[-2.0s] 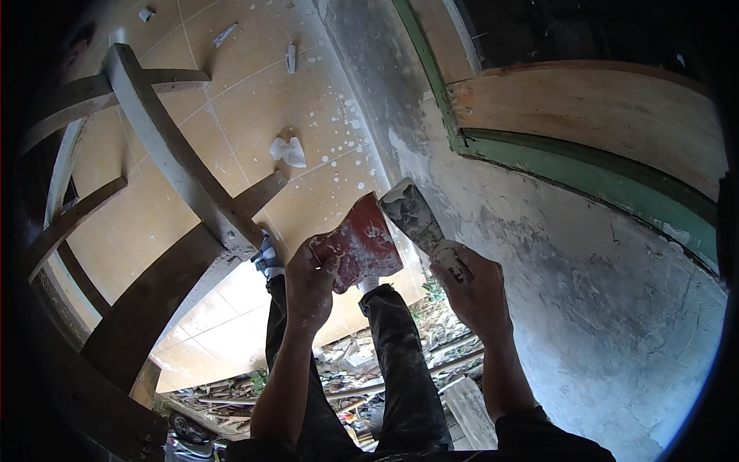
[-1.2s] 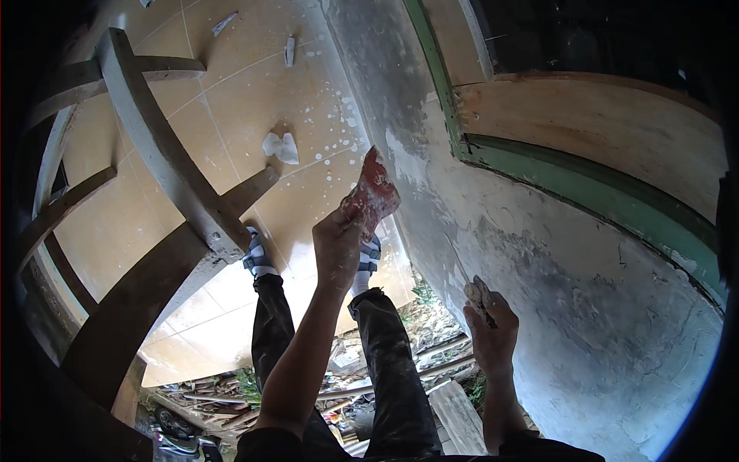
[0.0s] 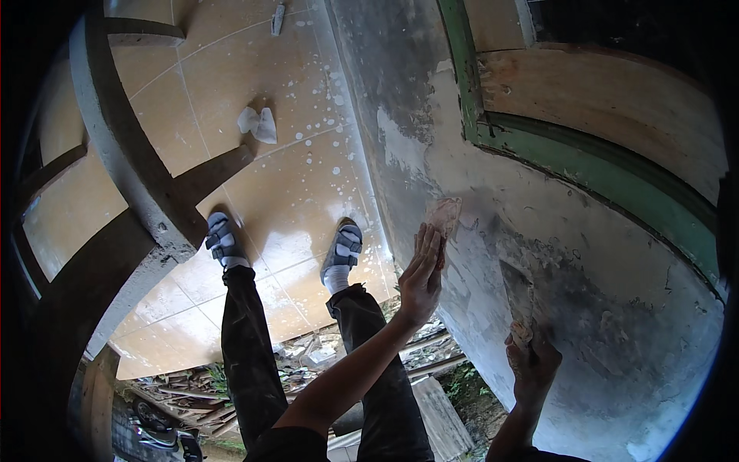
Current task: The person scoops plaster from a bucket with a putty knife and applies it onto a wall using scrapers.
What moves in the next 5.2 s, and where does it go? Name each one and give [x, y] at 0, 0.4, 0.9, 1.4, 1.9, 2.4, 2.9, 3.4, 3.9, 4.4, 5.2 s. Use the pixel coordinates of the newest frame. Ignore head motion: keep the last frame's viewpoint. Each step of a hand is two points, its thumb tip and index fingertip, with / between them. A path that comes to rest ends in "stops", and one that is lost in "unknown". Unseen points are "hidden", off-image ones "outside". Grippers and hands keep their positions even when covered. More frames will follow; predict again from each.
red plastic scraper: [440, 224] [456, 194] [455, 188] [435, 101] [409, 104] [420, 157] [439, 199] [449, 205] [460, 221] [435, 291] [370, 366]
metal putty knife: [521, 312] [524, 323] [523, 327] [523, 330] [517, 327] [520, 330] [529, 343] [545, 358] [550, 359] [548, 360] [485, 324]
left hand: [438, 252]/[442, 226] [457, 232]/[460, 204] [455, 229]/[461, 200] [429, 146]/[433, 111] [410, 146]/[407, 110] [425, 203]/[420, 171] [438, 244]/[435, 212] [451, 246]/[449, 218] [458, 262]/[460, 237] [435, 325]/[428, 301] [318, 383]/[310, 345]
right hand: [506, 348]/[519, 321] [513, 355]/[521, 330] [510, 361]/[517, 337] [510, 363]/[523, 334] [507, 363]/[525, 328] [507, 362]/[523, 330] [514, 374]/[524, 345] [526, 386]/[531, 371] [531, 392]/[536, 373] [535, 398]/[535, 380] [496, 371]/[480, 359]

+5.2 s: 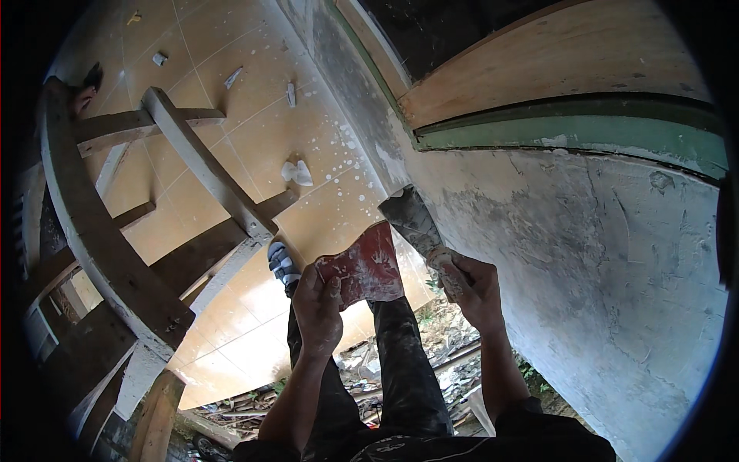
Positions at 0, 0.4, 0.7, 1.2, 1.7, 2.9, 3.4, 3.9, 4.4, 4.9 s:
red plastic scraper: [365, 268] [362, 258] [364, 223] [386, 148] [384, 150] [397, 332] outside hidden hidden hidden
metal putty knife: [426, 238] [428, 239] [451, 266] [444, 262] [448, 261] [454, 336] outside outside hidden hidden
left hand: [337, 279]/[332, 256] [334, 263]/[326, 241] [342, 229]/[340, 214] [390, 172]/[382, 157] [393, 176]/[382, 160] [368, 342]/[371, 325] outside unknown
right hand: [443, 268]/[435, 265] [444, 269]/[448, 257] [454, 288]/[457, 279] [449, 284]/[450, 274] [453, 281]/[453, 273] [477, 364]/[454, 373] outside outside unknown

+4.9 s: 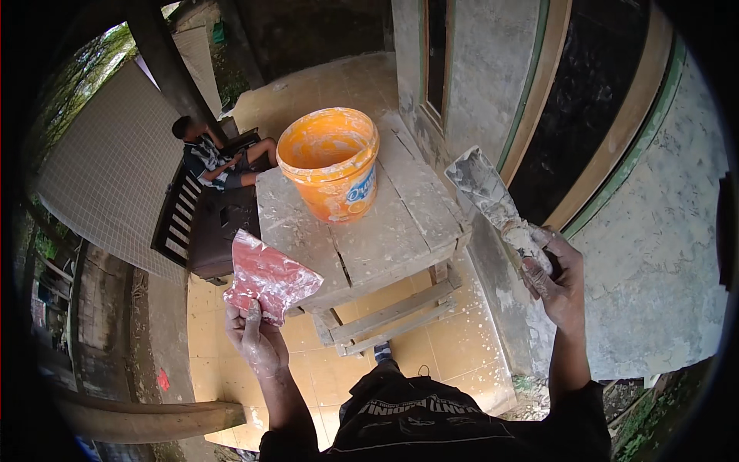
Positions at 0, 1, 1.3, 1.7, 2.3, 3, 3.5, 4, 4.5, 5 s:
red plastic scraper: [268, 281] [218, 251] [215, 258] [216, 260] [212, 260] [226, 245] [326, 254] [437, 320] [494, 367] [518, 386]
metal putty knife: [501, 213] [337, 150] [327, 155] [327, 165] [351, 133] [397, 160] [440, 228] [525, 345] [527, 384] [532, 417]
left hand: [253, 304]/[247, 286] [208, 264]/[202, 255] [206, 270]/[199, 262] [208, 274]/[201, 264] [200, 275]/[194, 266] [210, 256]/[209, 244] [304, 260]/[302, 236] [422, 309]/[436, 293] [492, 353]/[504, 343] [509, 389]/[520, 374]
right hand: [521, 264]/[525, 234] [358, 155]/[360, 145] [361, 152]/[357, 142] [340, 167]/[354, 160] [377, 134]/[380, 114] [418, 170]/[417, 185] [457, 247]/[436, 239] [528, 369]/[529, 357] [531, 408]/[540, 394] [533, 439]/[524, 439]

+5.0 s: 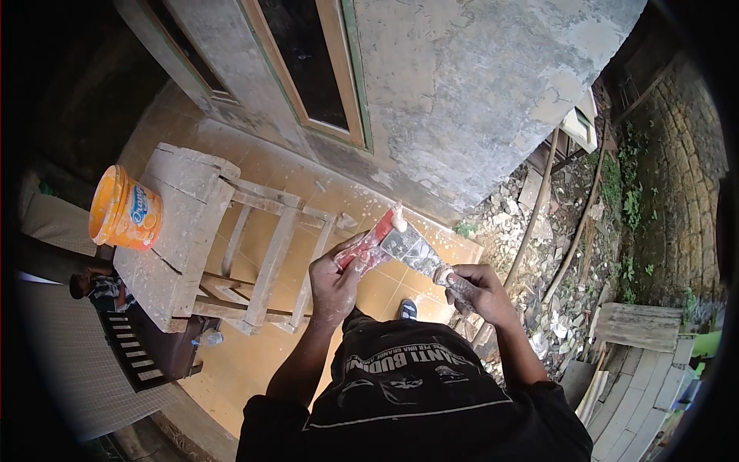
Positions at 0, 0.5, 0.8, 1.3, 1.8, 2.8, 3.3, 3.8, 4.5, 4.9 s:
red plastic scraper: [368, 245] [382, 271] [375, 278] [369, 275] [365, 289] [354, 284] [361, 297] [379, 273] [374, 266] [363, 196]
metal putty knife: [425, 261] [435, 262] [426, 257] [423, 276] [426, 269] [413, 296] [424, 271] [432, 286] [440, 244] [408, 185]
left hand: [360, 255]/[360, 234] [371, 275]/[371, 257] [361, 276]/[363, 261] [361, 283]/[361, 269] [350, 296]/[349, 279] [342, 292]/[339, 274] [347, 300]/[347, 282] [362, 295]/[372, 279] [361, 268]/[363, 258] [356, 200]/[356, 191]
right hand: [450, 281]/[442, 288] [457, 278]/[448, 291] [447, 281]/[449, 268] [447, 294]/[437, 299] [449, 290]/[438, 296] [437, 312]/[427, 322] [442, 291]/[444, 278] [455, 300]/[447, 310] [452, 266]/[452, 255] [430, 194]/[424, 207]

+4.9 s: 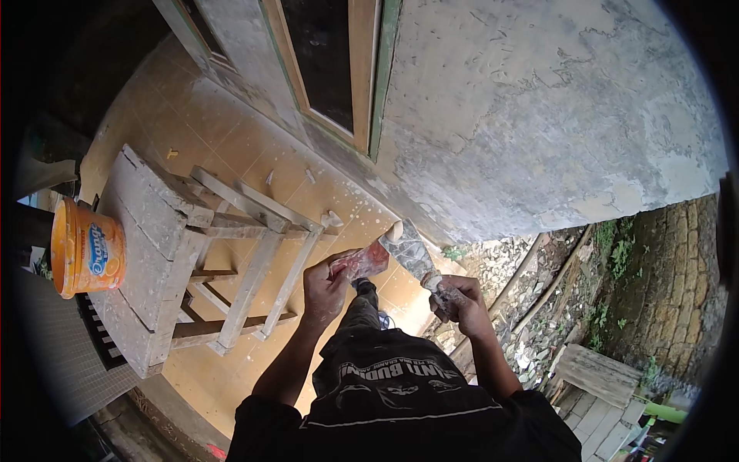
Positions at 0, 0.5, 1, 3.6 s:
red plastic scraper: [364, 261] [353, 210] [364, 222] [363, 165]
metal putty knife: [419, 264] [436, 210] [437, 198] [450, 200]
left hand: [354, 265]/[356, 252] [341, 209]/[343, 198] [355, 229]/[355, 224] [365, 176]/[360, 169]
right hand: [442, 284]/[431, 295] [444, 228]/[444, 223] [443, 205]/[442, 207] [448, 205]/[451, 210]

